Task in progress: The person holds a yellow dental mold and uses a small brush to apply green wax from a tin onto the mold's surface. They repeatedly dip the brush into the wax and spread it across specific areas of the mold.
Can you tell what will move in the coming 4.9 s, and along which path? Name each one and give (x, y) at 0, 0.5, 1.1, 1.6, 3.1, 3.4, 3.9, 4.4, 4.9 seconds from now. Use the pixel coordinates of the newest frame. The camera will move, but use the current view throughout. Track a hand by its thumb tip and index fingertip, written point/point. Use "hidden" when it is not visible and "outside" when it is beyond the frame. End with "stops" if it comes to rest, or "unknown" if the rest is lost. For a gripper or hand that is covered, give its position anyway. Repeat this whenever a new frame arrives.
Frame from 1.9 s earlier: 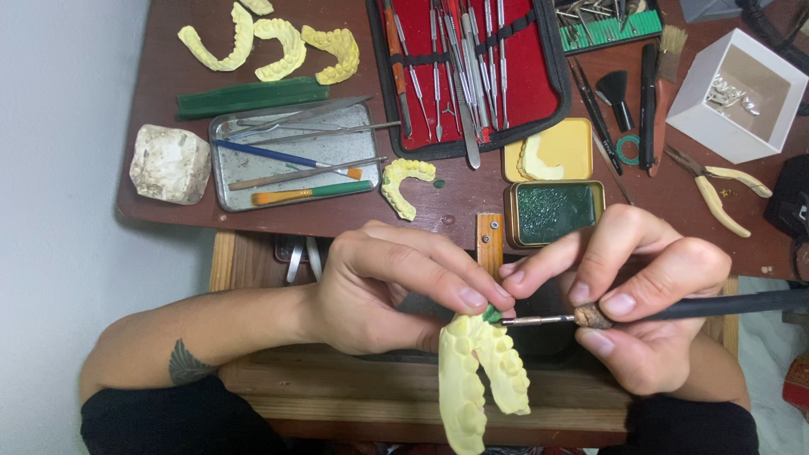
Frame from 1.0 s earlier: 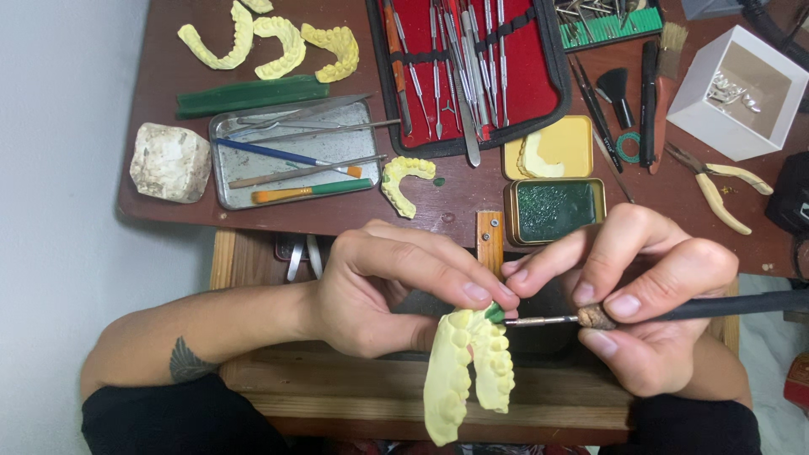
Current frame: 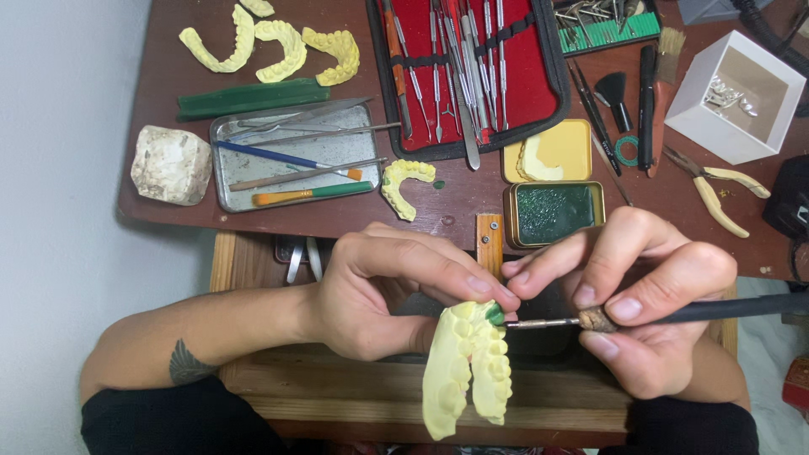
yellow dental mold with green wax: (460, 344) (460, 343) (462, 316) (459, 251) (487, 242) (496, 270) (499, 290) (491, 301) (493, 298)
black-handled wax pen with metal tip: (667, 313) (667, 315) (670, 315) (737, 188) (650, 221) (650, 221) (650, 222) (649, 223) (658, 222)
left hand: (462, 346)/(484, 293) (462, 346)/(484, 292) (454, 310)/(503, 254) (442, 256)/(471, 192) (452, 317)/(458, 185) (469, 358)/(477, 223) (471, 373)/(486, 245) (474, 364)/(487, 278) (458, 386)/(481, 246)
right hand: (596, 328)/(631, 310) (593, 329)/(631, 312) (602, 331)/(635, 305) (698, 196)/(717, 168) (570, 208)/(592, 209) (570, 208)/(593, 210) (569, 209)/(594, 210) (570, 209)/(593, 210) (579, 208)/(600, 207)

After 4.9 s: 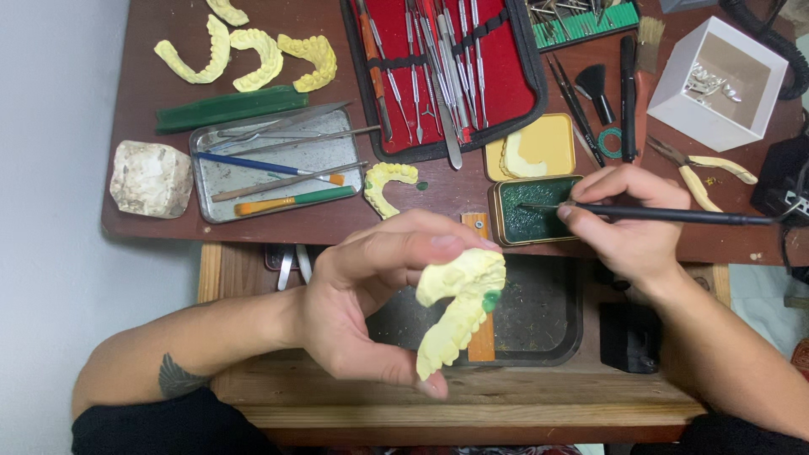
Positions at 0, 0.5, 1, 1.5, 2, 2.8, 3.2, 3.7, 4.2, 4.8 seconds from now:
black-handled wax pen with metal tip: (642, 214) (681, 280) (656, 294) (655, 294) (650, 290) stops
left hand: (437, 391)/(449, 250) (430, 371)/(447, 230) (433, 383)/(444, 244) (430, 384)/(445, 255) stops
right hand: (564, 202)/(584, 201) (621, 301)/(641, 273) (587, 316)/(616, 293) (579, 314)/(610, 295) (572, 310)/(602, 291) stops

